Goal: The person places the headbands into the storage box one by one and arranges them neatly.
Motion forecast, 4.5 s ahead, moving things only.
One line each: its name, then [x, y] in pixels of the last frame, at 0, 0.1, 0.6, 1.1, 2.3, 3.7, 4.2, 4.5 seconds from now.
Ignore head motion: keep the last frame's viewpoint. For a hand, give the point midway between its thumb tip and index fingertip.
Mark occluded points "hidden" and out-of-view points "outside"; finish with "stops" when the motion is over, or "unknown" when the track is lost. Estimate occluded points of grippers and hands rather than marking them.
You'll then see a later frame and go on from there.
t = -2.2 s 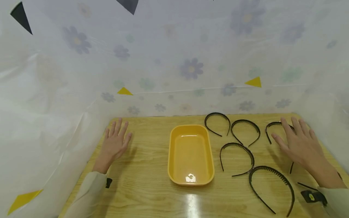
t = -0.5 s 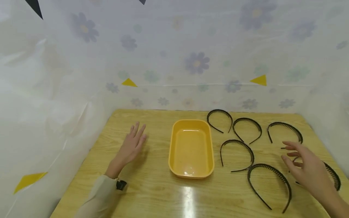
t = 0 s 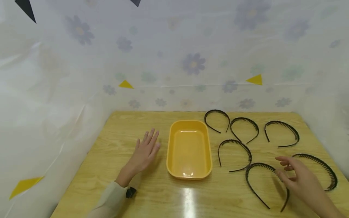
black toothed headband: [268, 183] [268, 183] [268, 183] [267, 183] [268, 177] [248, 142] [235, 136] [230, 131]
left hand: [160, 138] [163, 139] [171, 140] stops
right hand: [277, 165] [276, 168] [274, 175] [277, 178] [283, 173] [265, 140] [251, 135] [246, 130]

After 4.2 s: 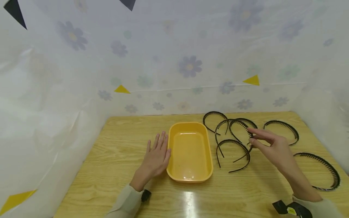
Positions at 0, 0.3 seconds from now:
black toothed headband: [234, 137] [229, 132]
right hand: [251, 135] [245, 131]

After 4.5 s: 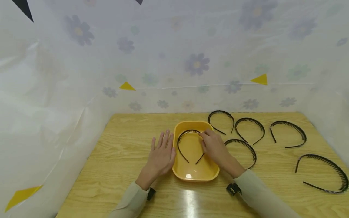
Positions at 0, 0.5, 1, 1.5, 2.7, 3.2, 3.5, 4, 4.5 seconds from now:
right hand: [202, 137] [202, 138] [201, 137] [209, 136] [243, 147] [251, 153] [251, 155] [252, 156] [255, 155]

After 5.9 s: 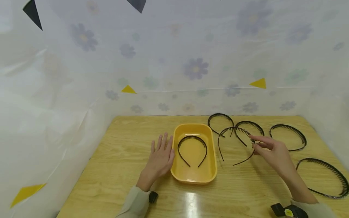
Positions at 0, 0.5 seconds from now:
black toothed headband: [237, 144] [226, 137]
right hand: [253, 141] [242, 133]

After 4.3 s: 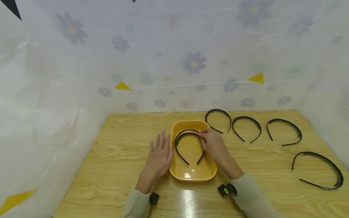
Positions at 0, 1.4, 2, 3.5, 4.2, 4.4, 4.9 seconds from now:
right hand: [200, 137] [201, 136] [201, 137] [208, 128] [236, 120] [248, 118] [277, 117]

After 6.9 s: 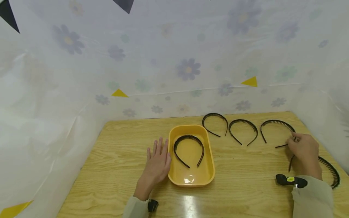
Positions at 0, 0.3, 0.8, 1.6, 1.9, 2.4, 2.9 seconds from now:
black toothed headband: [278, 133] [276, 133] [277, 129] [271, 121] [267, 120] [258, 120] [249, 121]
right hand: [293, 136] [294, 135] [297, 131] [290, 122] [287, 120] [277, 119] [267, 118]

